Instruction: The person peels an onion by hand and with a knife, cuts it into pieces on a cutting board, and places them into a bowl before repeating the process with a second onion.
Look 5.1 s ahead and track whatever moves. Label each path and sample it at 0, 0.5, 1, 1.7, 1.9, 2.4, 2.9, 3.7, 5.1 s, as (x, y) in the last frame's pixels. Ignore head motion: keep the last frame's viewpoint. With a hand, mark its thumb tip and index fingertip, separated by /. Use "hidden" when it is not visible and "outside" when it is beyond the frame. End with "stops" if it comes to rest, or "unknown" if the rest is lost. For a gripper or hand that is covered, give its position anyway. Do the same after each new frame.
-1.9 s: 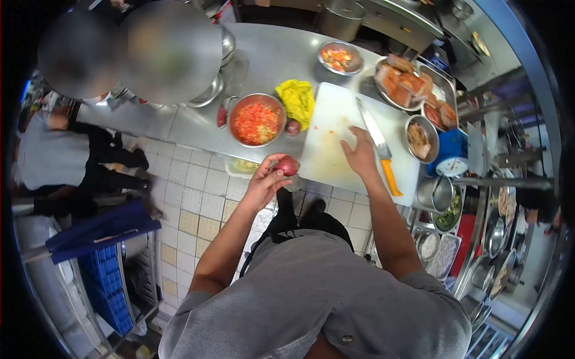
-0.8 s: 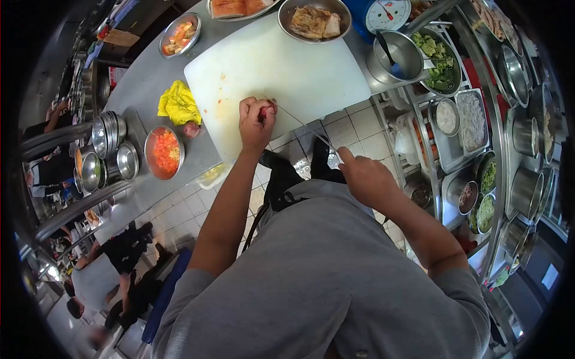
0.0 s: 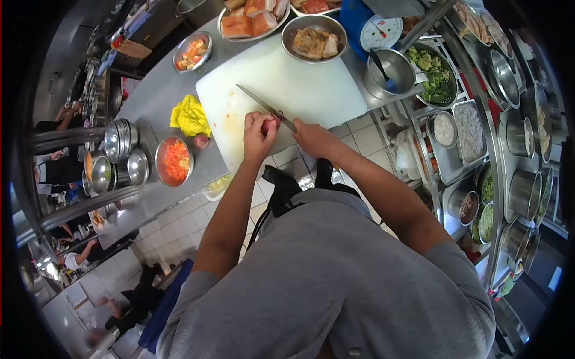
red onion: (270, 124) (270, 121) (263, 130) (261, 133) (261, 134) (264, 131) (257, 139) (237, 151) (247, 147)
chef's knife with yellow handle: (279, 116) (280, 116) (266, 94) (293, 141) (273, 129) (265, 124) (266, 126) (251, 116) (226, 149)
left hand: (275, 121)/(271, 115) (274, 125)/(264, 115) (268, 134)/(257, 121) (269, 130)/(264, 130) (266, 129)/(261, 127) (269, 134)/(255, 125) (264, 143)/(254, 129) (225, 156)/(233, 134) (238, 148)/(243, 129)
right hand: (294, 134)/(297, 127) (293, 134)/(297, 127) (287, 115)/(292, 107) (320, 161)/(325, 154) (300, 150)/(302, 140) (287, 139)/(291, 132) (287, 141)/(289, 133) (284, 133)/(275, 112) (276, 158)/(259, 135)

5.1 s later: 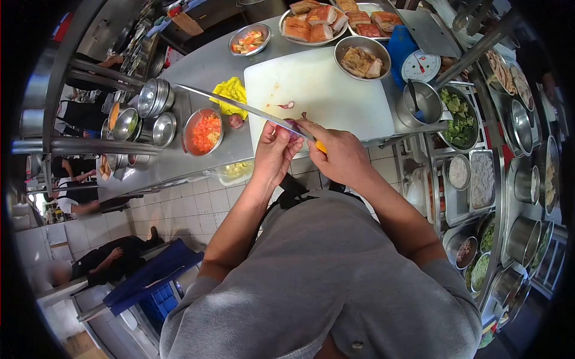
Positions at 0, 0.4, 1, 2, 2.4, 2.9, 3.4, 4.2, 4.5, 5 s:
red onion: (287, 129) (287, 132) (294, 135) (298, 135) (294, 140) (281, 140) (289, 145) (284, 138) (276, 144) (281, 142)
chef's knife with yellow handle: (274, 119) (277, 112) (282, 110) (298, 106) (290, 116) (285, 110) (303, 104) (286, 119) (277, 117) (271, 129)
left hand: (280, 126)/(287, 114) (281, 128)/(286, 124) (293, 135)/(292, 125) (300, 137)/(297, 118) (301, 151)/(295, 123) (283, 145)/(277, 127) (287, 150)/(284, 129) (283, 141)/(275, 126) (271, 141)/(272, 132) (280, 142)/(276, 132)
right hand: (312, 143)/(303, 119) (311, 137)/(304, 118) (316, 146)/(310, 126) (328, 137)/(320, 114) (327, 147)/(316, 117) (311, 141)/(306, 131) (322, 135)/(317, 130) (313, 143)/(304, 121) (309, 141)/(303, 125) (304, 148)/(292, 128)

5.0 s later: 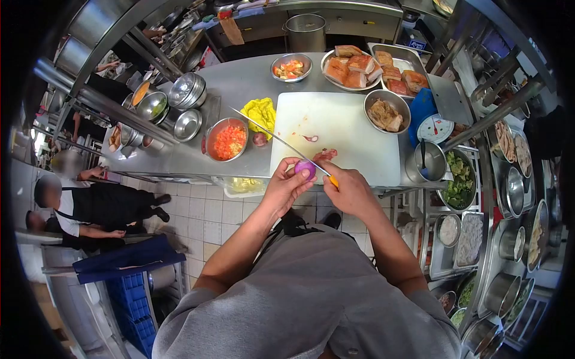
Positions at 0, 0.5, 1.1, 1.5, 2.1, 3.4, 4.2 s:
red onion: (305, 170) (306, 165) (303, 158) (303, 157) (302, 156) (309, 153) (325, 155)
chef's knife with yellow handle: (301, 155) (301, 146) (321, 138) (301, 148) (294, 151) (359, 136) (338, 144)
left hand: (305, 169)/(301, 159) (307, 168)/(302, 153) (300, 159)/(297, 150) (295, 152)/(301, 152) (294, 155)/(299, 145) (297, 152)/(308, 140) (321, 155)/(323, 143)
right hand: (326, 180)/(319, 160) (330, 174)/(325, 153) (337, 168)/(335, 148) (328, 175)/(324, 149) (332, 180)/(318, 146) (370, 168)/(367, 157) (354, 180)/(349, 145)

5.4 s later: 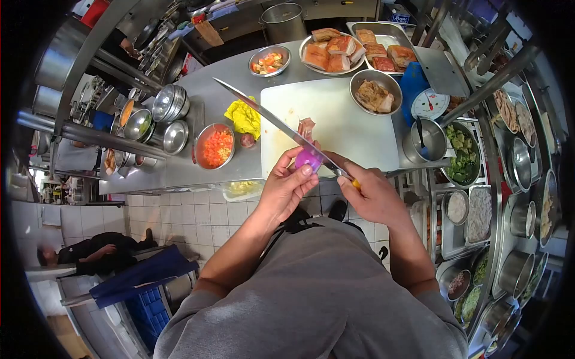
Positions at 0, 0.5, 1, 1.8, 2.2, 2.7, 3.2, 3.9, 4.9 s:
red onion: (307, 162) (304, 168) (283, 161) (291, 163) (293, 156) (291, 160) (290, 162) stops
chef's knife with yellow handle: (305, 144) (315, 133) (335, 128) (342, 122) (342, 122) (342, 122) (342, 122) (342, 122) (341, 118)
left hand: (307, 164)/(304, 145) (300, 168)/(301, 147) (285, 152)/(280, 156) (295, 155)/(294, 156) (300, 166)/(294, 142) (295, 171)/(289, 145) (297, 172)/(287, 147) (294, 169)/(296, 147) (281, 169)/(294, 141)
right hand: (341, 178)/(330, 152) (343, 164)/(335, 144) (346, 143)/(351, 124) (293, 320)/(306, 333) (317, 163)/(312, 139) (312, 163)/(312, 158) (303, 163)/(309, 157) (313, 161)/(315, 157) (348, 130)/(351, 122)

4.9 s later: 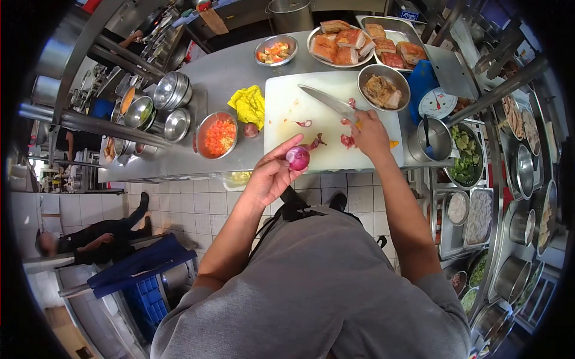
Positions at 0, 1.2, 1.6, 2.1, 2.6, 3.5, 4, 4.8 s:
red onion: (297, 158) (273, 147) (279, 143) (285, 142) (292, 141) stops
chef's knife with yellow handle: (348, 111) (329, 176) (377, 135) (401, 182) (408, 200) (422, 179) (424, 178) (418, 198)
bunch of red onion peels: (348, 140) (348, 140) (355, 127) (352, 125) (369, 130) (366, 126) (364, 127) (268, 40)
left hand: (286, 162)/(300, 134) (273, 144)/(271, 136) (288, 145)/(280, 133) (337, 137)/(329, 100) (367, 136)/(357, 104) (369, 114)/(367, 108) (361, 122)/(363, 119) (265, 47)/(265, 46)
right hand: (354, 124)/(358, 117) (347, 189)/(347, 179) (386, 157)/(386, 147) (398, 205)/(401, 195) (402, 225)/(406, 215) (419, 206)/(423, 196) (424, 200)/(426, 190) (416, 225)/(419, 217)

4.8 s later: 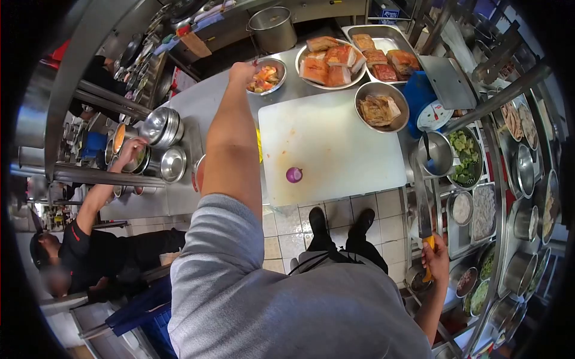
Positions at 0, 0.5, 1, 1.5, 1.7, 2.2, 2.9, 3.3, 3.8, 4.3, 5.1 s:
red onion: (294, 174) (294, 174) (306, 174) (323, 177) (323, 175) (316, 167) (318, 168) (313, 171) (310, 168) (317, 178) (322, 176)
chef's knife with yellow handle: (423, 215) (411, 198) (384, 183) (369, 180) (362, 181) (363, 195) (350, 198) (336, 176) (360, 178) (355, 189) (361, 201)
red onion half: hidden hidden hidden hidden hidden hidden hidden (339, 149) (349, 140) stops
left hand: (252, 73)/(252, 71) (274, 84)/(264, 71) (311, 176)/(302, 162) (324, 178)/(318, 170) (322, 175)/(320, 169) (317, 164)/(310, 161) (317, 169)/(316, 165) (320, 173)/(310, 169) (313, 171)/(309, 162) (320, 182)/(317, 170) (324, 175)/(323, 171)
right hand: (423, 241)/(425, 232) (415, 222)/(415, 214) (398, 204)/(398, 189) (379, 200)/(382, 192) (374, 203)/(378, 195) (376, 219)/(381, 213) (367, 225)/(375, 219) (348, 185)/(353, 181) (368, 193)/(373, 192) (370, 207)/(371, 202) (375, 217)/(377, 215)

